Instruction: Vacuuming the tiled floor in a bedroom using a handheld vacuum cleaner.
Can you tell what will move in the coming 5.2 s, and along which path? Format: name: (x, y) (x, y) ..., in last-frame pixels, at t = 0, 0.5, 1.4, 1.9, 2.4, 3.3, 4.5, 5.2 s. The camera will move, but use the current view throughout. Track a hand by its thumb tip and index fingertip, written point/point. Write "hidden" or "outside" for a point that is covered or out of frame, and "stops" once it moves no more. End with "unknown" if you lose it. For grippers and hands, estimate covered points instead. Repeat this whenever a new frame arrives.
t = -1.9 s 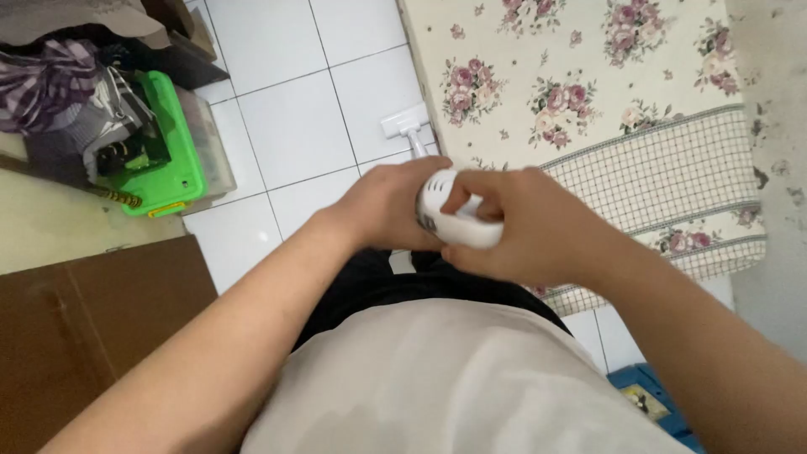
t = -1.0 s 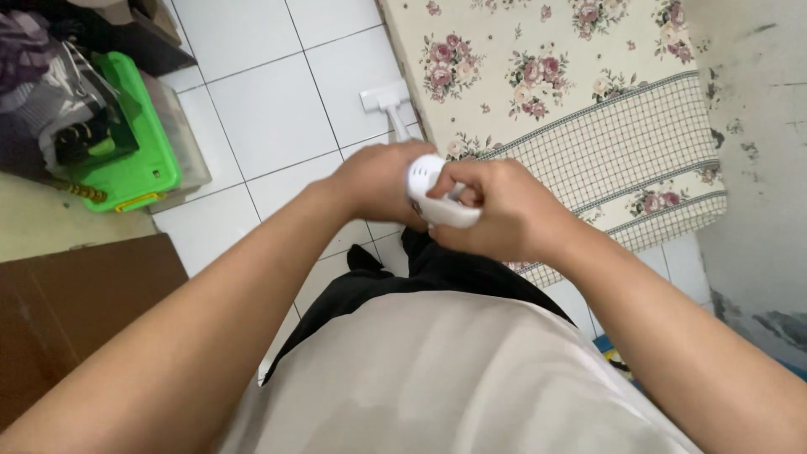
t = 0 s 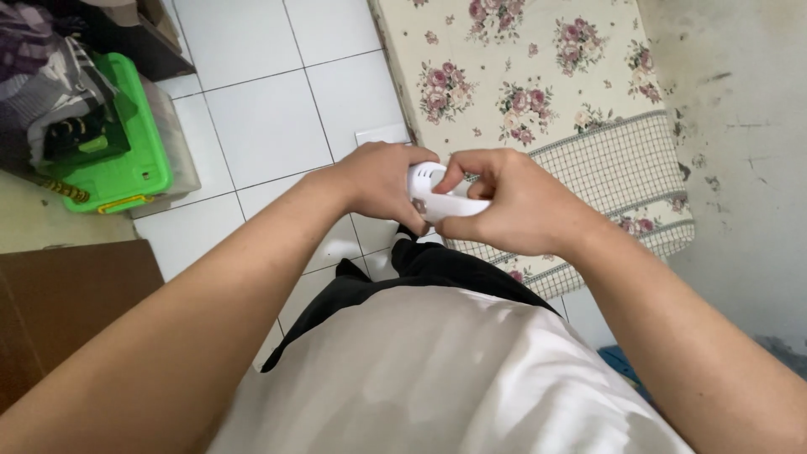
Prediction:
white stick vacuum cleaner: (429, 192) (427, 182) (372, 137) (338, 144) (346, 135) (336, 184) (269, 269) (247, 274)
left hand: (417, 237)/(433, 185) (413, 226)/(413, 181) (380, 178)/(357, 97) (380, 209)/(314, 96) (368, 173)/(339, 94) (369, 223)/(348, 152) (296, 299)/(276, 214) (274, 307)/(270, 236)
right hand: (444, 232)/(444, 201) (450, 217)/(445, 189) (393, 168)/(389, 139) (366, 163)/(358, 133) (363, 167)/(359, 139) (351, 212)/(349, 183) (280, 313)/(273, 273) (249, 321)/(246, 277)

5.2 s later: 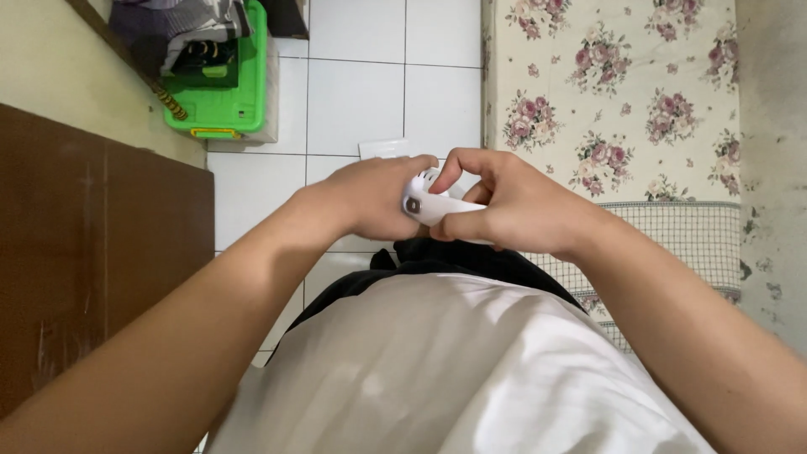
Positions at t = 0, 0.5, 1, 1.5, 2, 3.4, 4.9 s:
white stick vacuum cleaner: (424, 201) (437, 107) (433, 45) (379, 17) outside (331, 19) (327, 126)
left hand: (429, 241)/(430, 180) (442, 147)/(443, 101) (440, 89)/(438, 27) (391, 71)/(391, 40) (367, 27)/outside (325, 54)/(327, 21) (319, 148)/(327, 119)
right hand: (439, 235)/(438, 198) (450, 134)/(452, 107) (466, 82)/(446, 42) (387, 43)/(385, 7) (376, 14)/outside (328, 45)/(322, 0) (332, 159)/(321, 110)

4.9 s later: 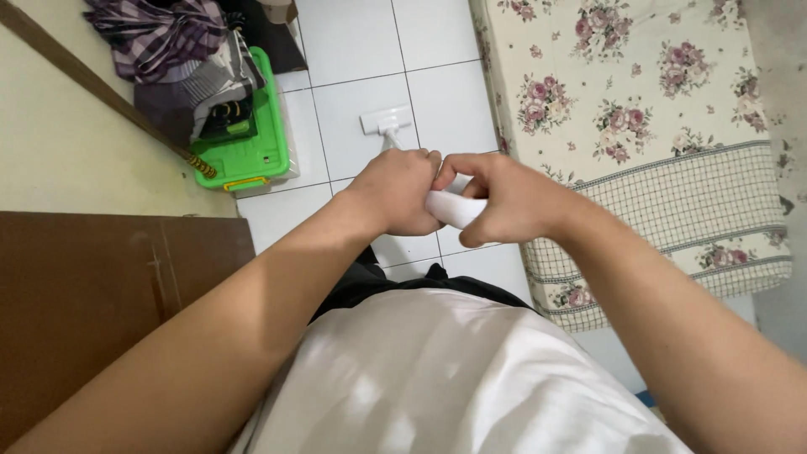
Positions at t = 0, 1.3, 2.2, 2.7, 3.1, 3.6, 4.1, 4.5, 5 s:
white stick vacuum cleaner: (443, 202) (480, 223) (465, 226) (445, 246) (422, 240) (385, 228) (342, 214) (296, 199) (233, 168)
left hand: (431, 219)/(429, 189) (463, 245)/(460, 212) (448, 241)/(448, 204) (430, 259)/(430, 222) (402, 253)/(399, 229) (367, 241)/(370, 214) (332, 227)/(331, 200) (280, 224)/(290, 195) (241, 196)/(251, 157)
right hand: (471, 240)/(441, 192) (522, 265)/(483, 216) (502, 270)/(467, 221) (485, 287)/(447, 240) (460, 282)/(421, 233) (416, 271)/(381, 221) (368, 255)/(337, 205) (316, 240)/(288, 187) (233, 219)/(221, 155)

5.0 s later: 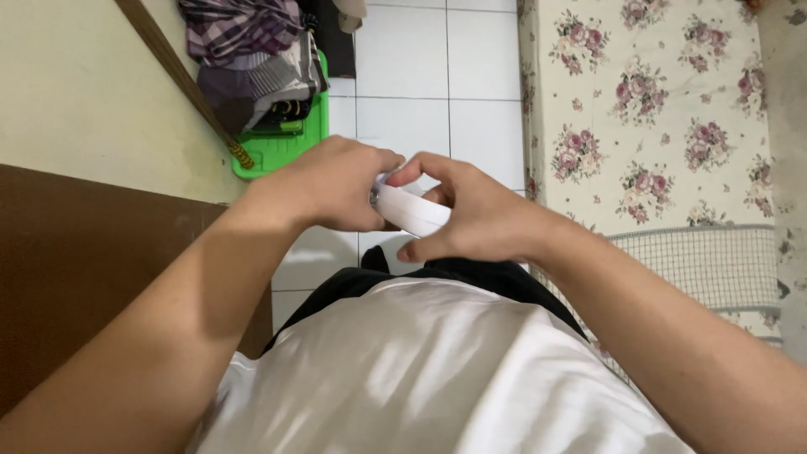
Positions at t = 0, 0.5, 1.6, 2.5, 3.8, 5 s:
white stick vacuum cleaner: (392, 201) (404, 147) (586, 87) outside outside outside
left hand: (383, 225)/(394, 187) (393, 172)/(402, 135) (564, 117)/(570, 81) (669, 37)/(671, 2) outside outside
right hand: (409, 258)/(394, 189) (423, 189)/(404, 135) (613, 106)/(601, 76) (733, 3)/outside outside outside

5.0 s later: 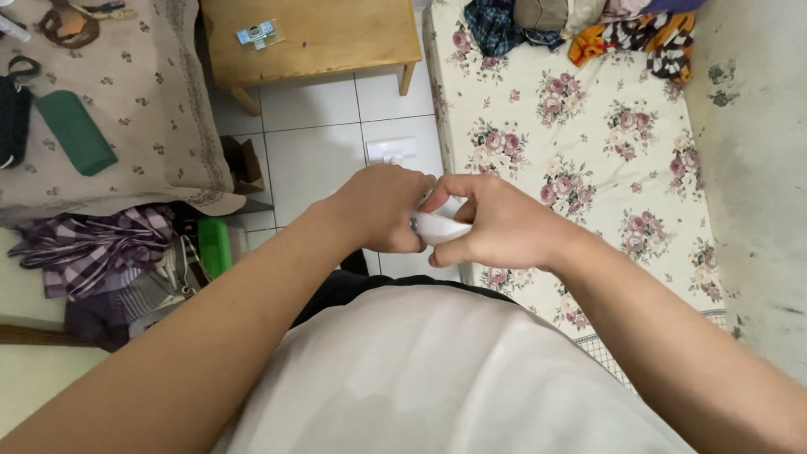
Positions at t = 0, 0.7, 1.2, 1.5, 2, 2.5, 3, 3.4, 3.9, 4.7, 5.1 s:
white stick vacuum cleaner: (430, 221) (438, 218) (443, 228) (433, 212) (432, 216) (443, 245) (473, 286) (484, 309) (500, 354) (562, 374) (558, 341)
left hand: (413, 248)/(415, 213) (418, 241)/(426, 207) (426, 257)/(430, 218) (407, 233)/(417, 203) (412, 238)/(421, 203) (429, 274)/(439, 230) (461, 319)/(465, 271) (460, 327)/(469, 294) (479, 370)/(487, 334) (541, 399)/(546, 360) (533, 358)/(547, 323)
right hand: (439, 261)/(429, 219) (450, 256)/(439, 212) (455, 268)/(445, 221) (440, 248)/(433, 208) (438, 253)/(431, 210) (460, 288)/(445, 239) (492, 333)/(480, 283) (508, 359)/(490, 309) (524, 404)/(504, 353) (582, 433)/(566, 373) (580, 390)/(562, 343)

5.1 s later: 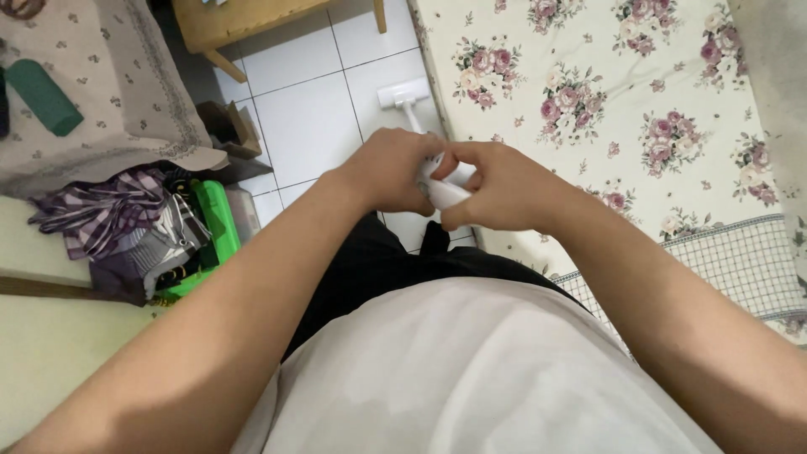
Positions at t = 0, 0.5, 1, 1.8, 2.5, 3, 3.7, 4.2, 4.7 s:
white stick vacuum cleaner: (440, 184) (460, 182) (476, 188) (462, 176) (451, 143) (439, 120) (349, 49) (298, 51) (273, 45)
left hand: (425, 213)/(436, 173) (449, 217)/(456, 172) (460, 227)/(471, 179) (444, 208)/(448, 171) (431, 174)/(436, 134) (420, 156)/(424, 116) (360, 98)/(354, 51) (318, 95)/(315, 26) (293, 95)/(296, 20)
right hand: (453, 225)/(443, 184) (475, 220)/(465, 176) (492, 227)/(483, 185) (474, 213)/(466, 173) (467, 176)/(445, 137) (458, 155)/(434, 111) (372, 73)/(345, 35) (321, 67)/(296, 37) (285, 61)/(267, 34)

